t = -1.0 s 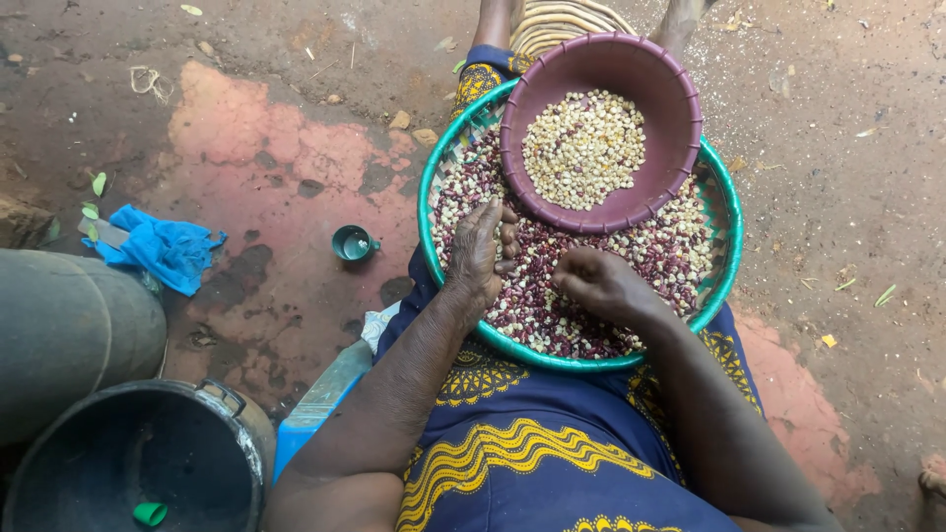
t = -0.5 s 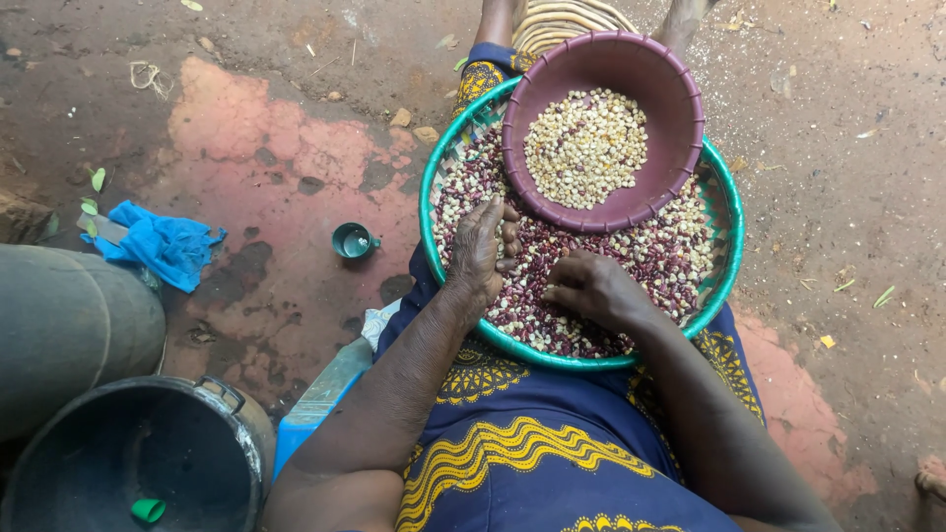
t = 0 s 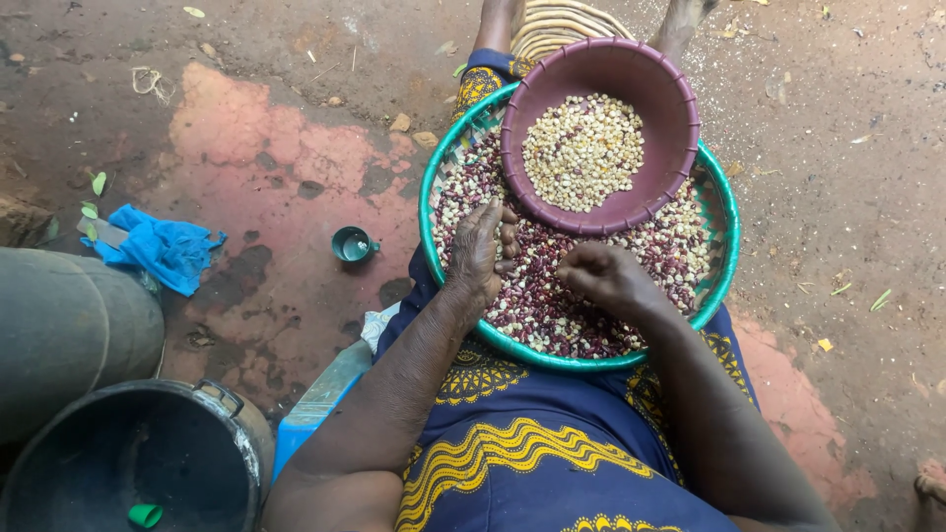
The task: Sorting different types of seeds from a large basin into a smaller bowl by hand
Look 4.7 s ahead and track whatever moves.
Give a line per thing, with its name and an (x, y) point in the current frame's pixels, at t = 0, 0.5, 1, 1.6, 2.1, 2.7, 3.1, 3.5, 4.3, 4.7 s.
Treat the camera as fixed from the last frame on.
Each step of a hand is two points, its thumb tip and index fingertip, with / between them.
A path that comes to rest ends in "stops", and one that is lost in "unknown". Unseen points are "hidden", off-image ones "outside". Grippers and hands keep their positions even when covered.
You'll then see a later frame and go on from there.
handful of pale maize kernels: hidden hidden hidden hidden hidden hidden hidden hidden (504, 247) (557, 284)
left hand: (496, 198)/(513, 216) (498, 199)/(514, 216) (498, 198)/(512, 215) (499, 199)/(514, 218) (499, 199)/(515, 217) (499, 200)/(513, 218) (501, 200)/(514, 219) (500, 200)/(515, 218) (510, 202)/(524, 221) (558, 223)/(577, 265)
right hand: (561, 276)/(558, 275) (553, 289)/(554, 282) (554, 337)/(564, 325) (554, 341)/(562, 320) (585, 289)/(571, 303) (559, 332)/(565, 324) (607, 281)/(587, 281) (563, 327)/(563, 316) (562, 313)/(568, 307) (616, 257)/(575, 238)

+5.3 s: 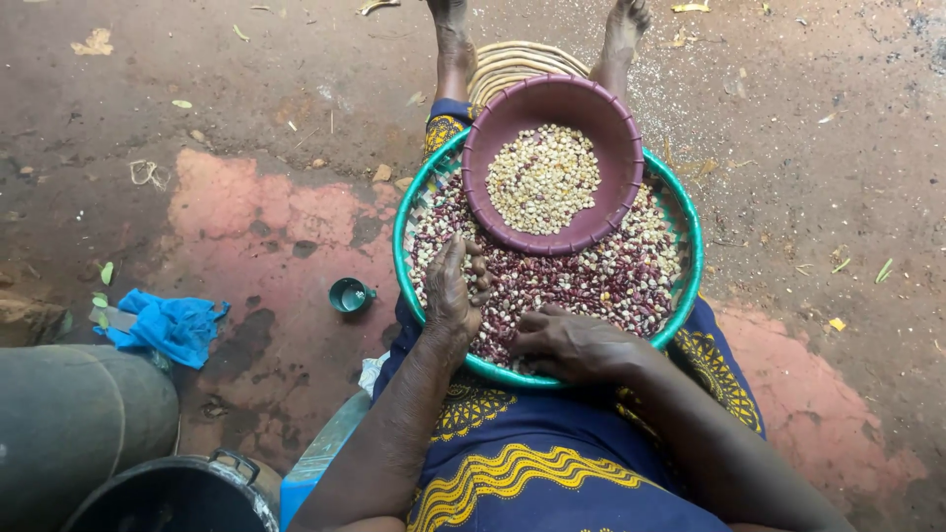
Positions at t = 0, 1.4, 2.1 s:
right hand: (528, 370)/(512, 357) (567, 271)/(561, 270) (539, 294)/(540, 286)

